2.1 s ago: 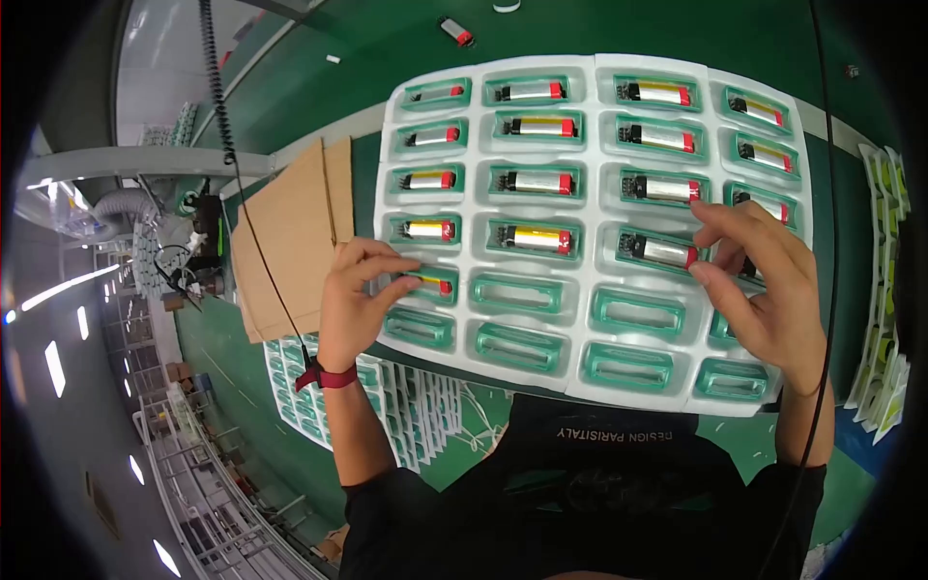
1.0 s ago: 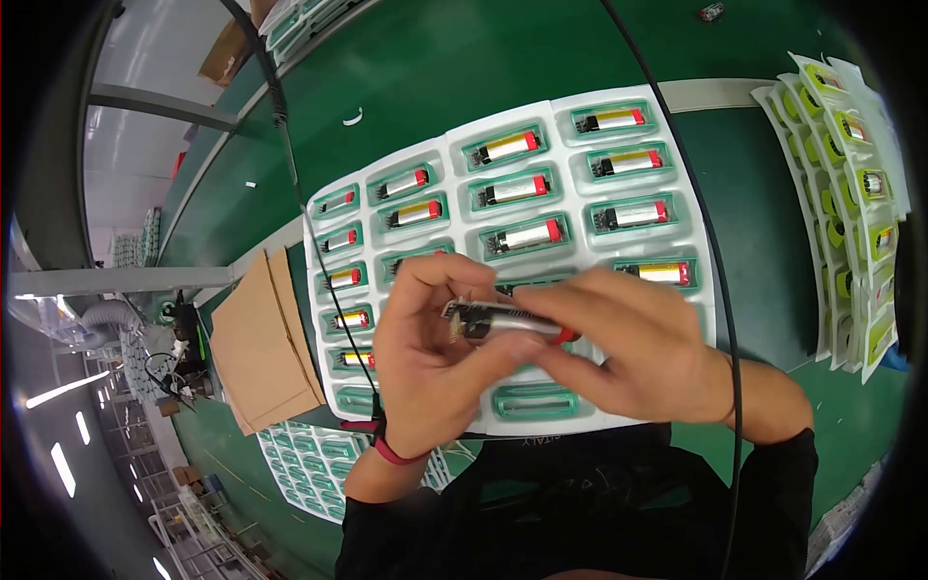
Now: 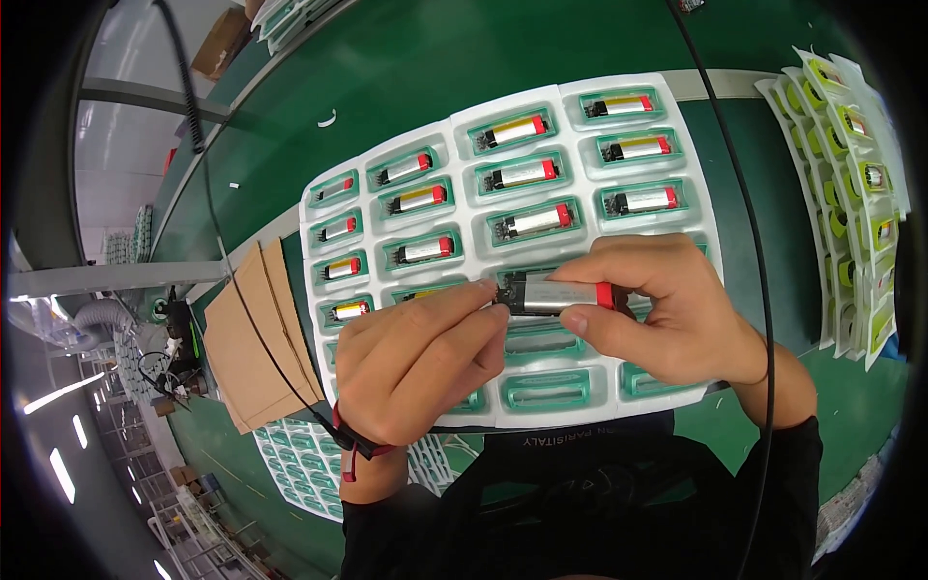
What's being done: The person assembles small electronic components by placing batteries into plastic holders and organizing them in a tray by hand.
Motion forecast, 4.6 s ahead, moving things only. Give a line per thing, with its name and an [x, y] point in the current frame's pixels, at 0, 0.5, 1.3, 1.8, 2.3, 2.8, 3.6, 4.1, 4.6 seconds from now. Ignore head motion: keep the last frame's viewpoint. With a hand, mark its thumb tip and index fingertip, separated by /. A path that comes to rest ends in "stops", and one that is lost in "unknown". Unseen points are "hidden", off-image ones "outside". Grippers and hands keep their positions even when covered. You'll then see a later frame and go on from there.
silver battery with red cap: [561, 296] [560, 309] [561, 312] [545, 307] [544, 304] [558, 265] [591, 202] [550, 273] [534, 278]
green plastic holder: [439, 350] [439, 350] [439, 350] [439, 350] [439, 350] [440, 342] [453, 259] [508, 272] [524, 272]
left hand: [479, 315]/[487, 306] [481, 338]/[489, 315] [479, 342]/[501, 331] [491, 326]/[485, 320] [498, 323]/[455, 284] [421, 367]/[424, 335] [467, 296]/[407, 251] [506, 306]/[469, 277] [524, 308]/[491, 280]
right hand: [577, 322]/[569, 295] [577, 334]/[571, 305] [580, 337]/[576, 318] [567, 332]/[552, 298] [572, 329]/[542, 287] [588, 292]/[555, 243] [615, 213]/[602, 162] [583, 280]/[583, 235] [565, 287]/[576, 246]

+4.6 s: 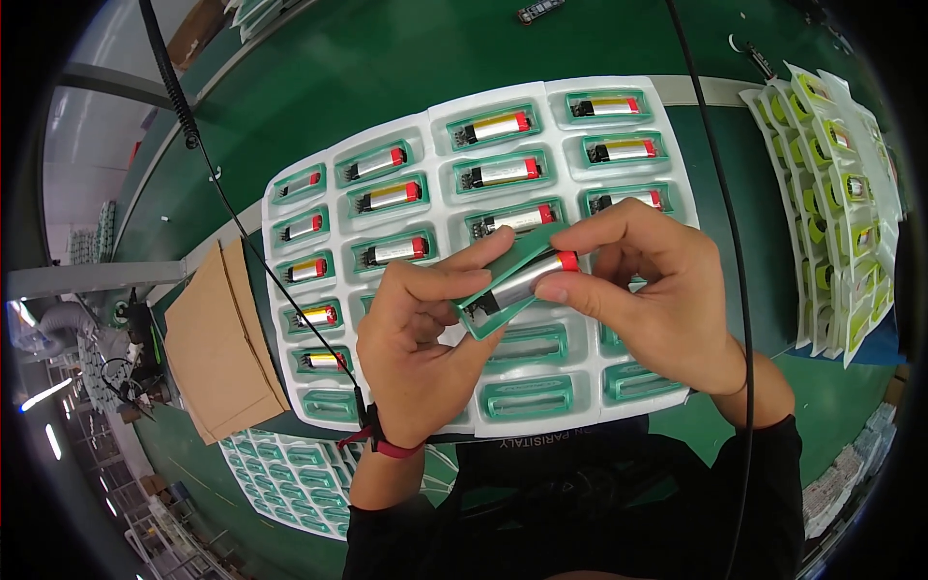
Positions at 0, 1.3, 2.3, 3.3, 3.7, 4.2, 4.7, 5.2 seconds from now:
silver battery with red cap: [522, 284] hidden [411, 365] [446, 362] stops
green plastic holder: [512, 278] [530, 307] [409, 366] [447, 359] stops
silver battery with red cap: [539, 9] [539, 9] hidden [536, 18] [687, 241] [638, 314] [601, 325] [566, 323]
left hand: [506, 315]/[473, 286] [502, 329]/[502, 285] [383, 372]/[382, 353] [425, 58]/[416, 36] [547, 296]/[560, 253] [480, 298]/[512, 284] [501, 330]/[502, 311] [515, 324]/[499, 318]
right hand: [551, 293]/[564, 251] [563, 317]/[553, 278] [581, 304]/[564, 242] [565, 276]/[575, 255] [597, 262]/[547, 276] [593, 272]/[577, 351] [581, 318]/[563, 358] [573, 317]/[571, 360]

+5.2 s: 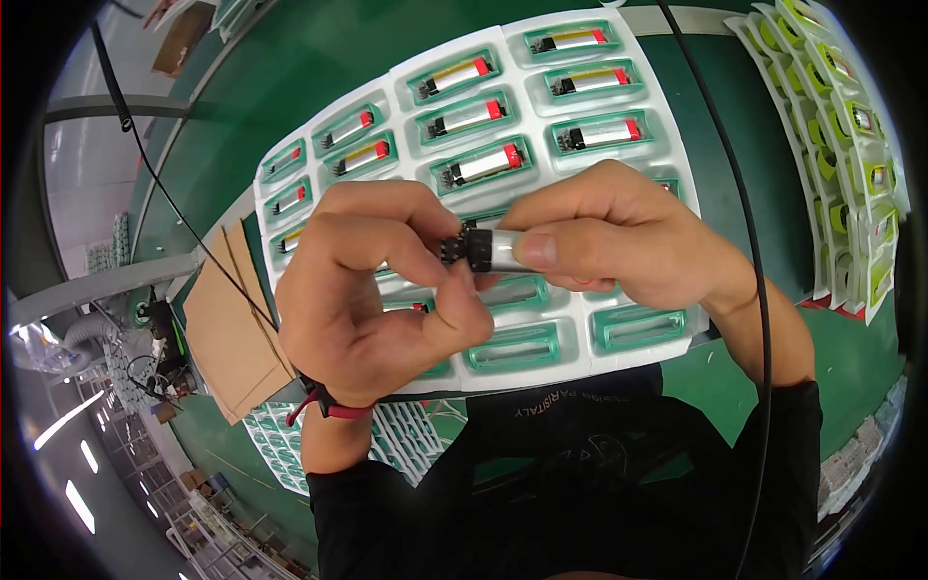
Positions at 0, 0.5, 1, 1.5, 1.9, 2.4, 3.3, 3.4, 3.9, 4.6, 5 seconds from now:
silver battery with red cap: [500, 249] [519, 188] [495, 186] [530, 155] [494, 199] [496, 209] [488, 206] [491, 201] [480, 197] [475, 207] [473, 196]
green plastic holder: [510, 294] [504, 293] [482, 263] [454, 210] [487, 214] [495, 209] [493, 204] [491, 200] [470, 200] [463, 208] [461, 200]
left hand: [469, 261]/[434, 250] [461, 319]/[475, 285] [455, 281]/[423, 208] [446, 251]/[403, 174] [464, 259]/[446, 185] [477, 252]/[462, 187] [480, 251]/[463, 190] [483, 250]/[461, 190] [477, 250]/[432, 212] [471, 254]/[423, 221] [418, 248]/[395, 220]
right hand: [522, 247]/[534, 298] [530, 179]/[500, 203] [513, 215]/[501, 208] [551, 201]/[537, 132] [535, 217]/[528, 180] [541, 219]/[532, 181] [539, 208]/[542, 173] [532, 204]/[545, 165] [511, 205]/[549, 186] [505, 195]/[534, 181] [482, 231]/[526, 146]

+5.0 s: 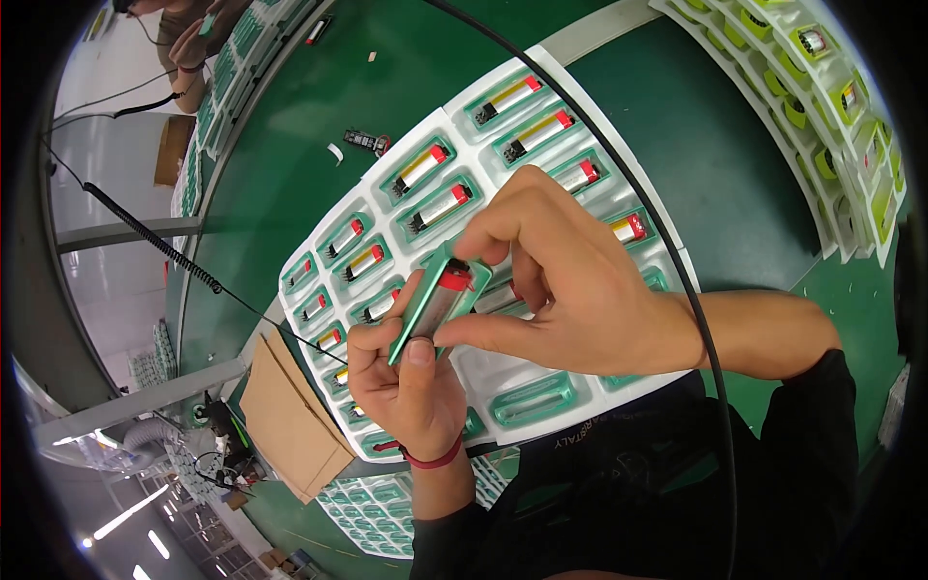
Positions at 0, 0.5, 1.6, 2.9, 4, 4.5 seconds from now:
silver battery with red cap: [438, 304] hidden [444, 375] [510, 356] stops
green plastic holder: [436, 302] [471, 314] [445, 383] [509, 358] stops
silver battery with red cap: [367, 142] [367, 142] [367, 142] [313, 215] [479, 305] [424, 303]
left hand: [415, 347]/[391, 327] [454, 335]/[438, 296] [442, 366]/[379, 361] [312, 198]/[287, 193] [422, 333]/[403, 328] [383, 326]/[353, 323]
right hand: [458, 326]/[468, 250] [502, 314]/[490, 278] [524, 390]/[487, 388] [530, 347]/[542, 322] [484, 321]/[480, 313] [463, 335]/[433, 292]

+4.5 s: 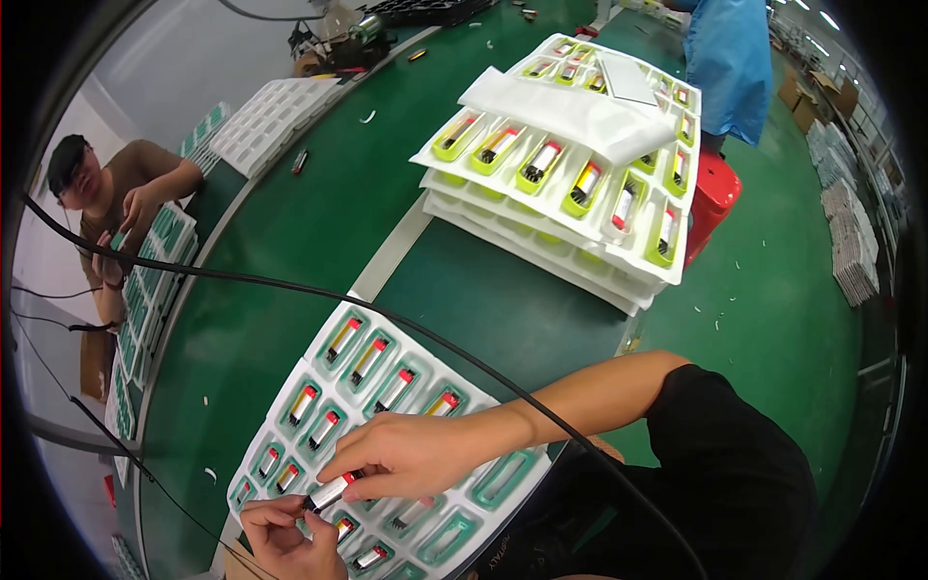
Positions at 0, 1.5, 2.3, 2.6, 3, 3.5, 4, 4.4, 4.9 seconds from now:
silver battery with red cap: [331, 492] [309, 456] [342, 465] [353, 462] [345, 465] [325, 467] hidden hidden hidden
green plastic holder: hidden [367, 464] [346, 461] [351, 461] [351, 460] [345, 462] [372, 482] [364, 483] [343, 504]
left hand: [310, 513]/[288, 513] [348, 486]/[325, 468] [362, 493]/[322, 473] [369, 489]/[327, 470] [372, 488]/[333, 468] [363, 493]/[320, 478] [373, 496]/[355, 476] [366, 498]/[350, 481] [343, 507]/[322, 492]
right hand: [356, 502]/[330, 482] [349, 464]/[320, 441] [362, 461]/[349, 441] [373, 456]/[356, 435] [376, 456]/[356, 429] [355, 472]/[331, 417] [392, 478]/[364, 463] [381, 481]/[365, 464] [370, 485]/[348, 478]

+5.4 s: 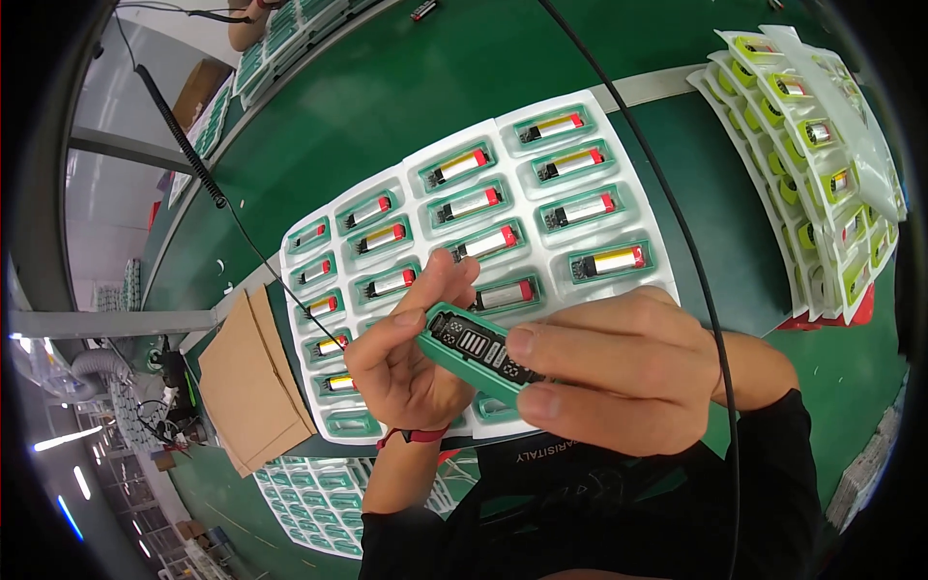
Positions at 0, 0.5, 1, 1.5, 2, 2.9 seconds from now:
silver battery with red cap: hidden hidden hidden hidden [455, 346] [410, 375]
green plastic holder: hidden hidden hidden hidden [453, 346] [409, 375]
silver battery with red cap: [516, 345] [516, 345] [516, 345] [516, 345] [523, 340] [534, 333]
green plastic holder: [516, 346] [516, 346] [516, 346] [516, 346] [524, 341] [534, 334]
silver battery with red cap: [481, 347] hidden hidden hidden hidden [630, 314]
green plastic holder: [481, 357] [455, 296] [459, 282] [554, 293] [584, 301] [630, 314]
left hand: [484, 348]/[407, 311] [427, 305]/[417, 274] [450, 291]/[436, 261] [521, 309]/[514, 283] [596, 332]/[602, 306] [302, 389]/[307, 382]
right hand: [540, 383]/[542, 382] [519, 302]/[498, 264] [512, 300]/[507, 269] [585, 301]/[564, 208] [570, 265]/[590, 205] [618, 119]/[630, 130]

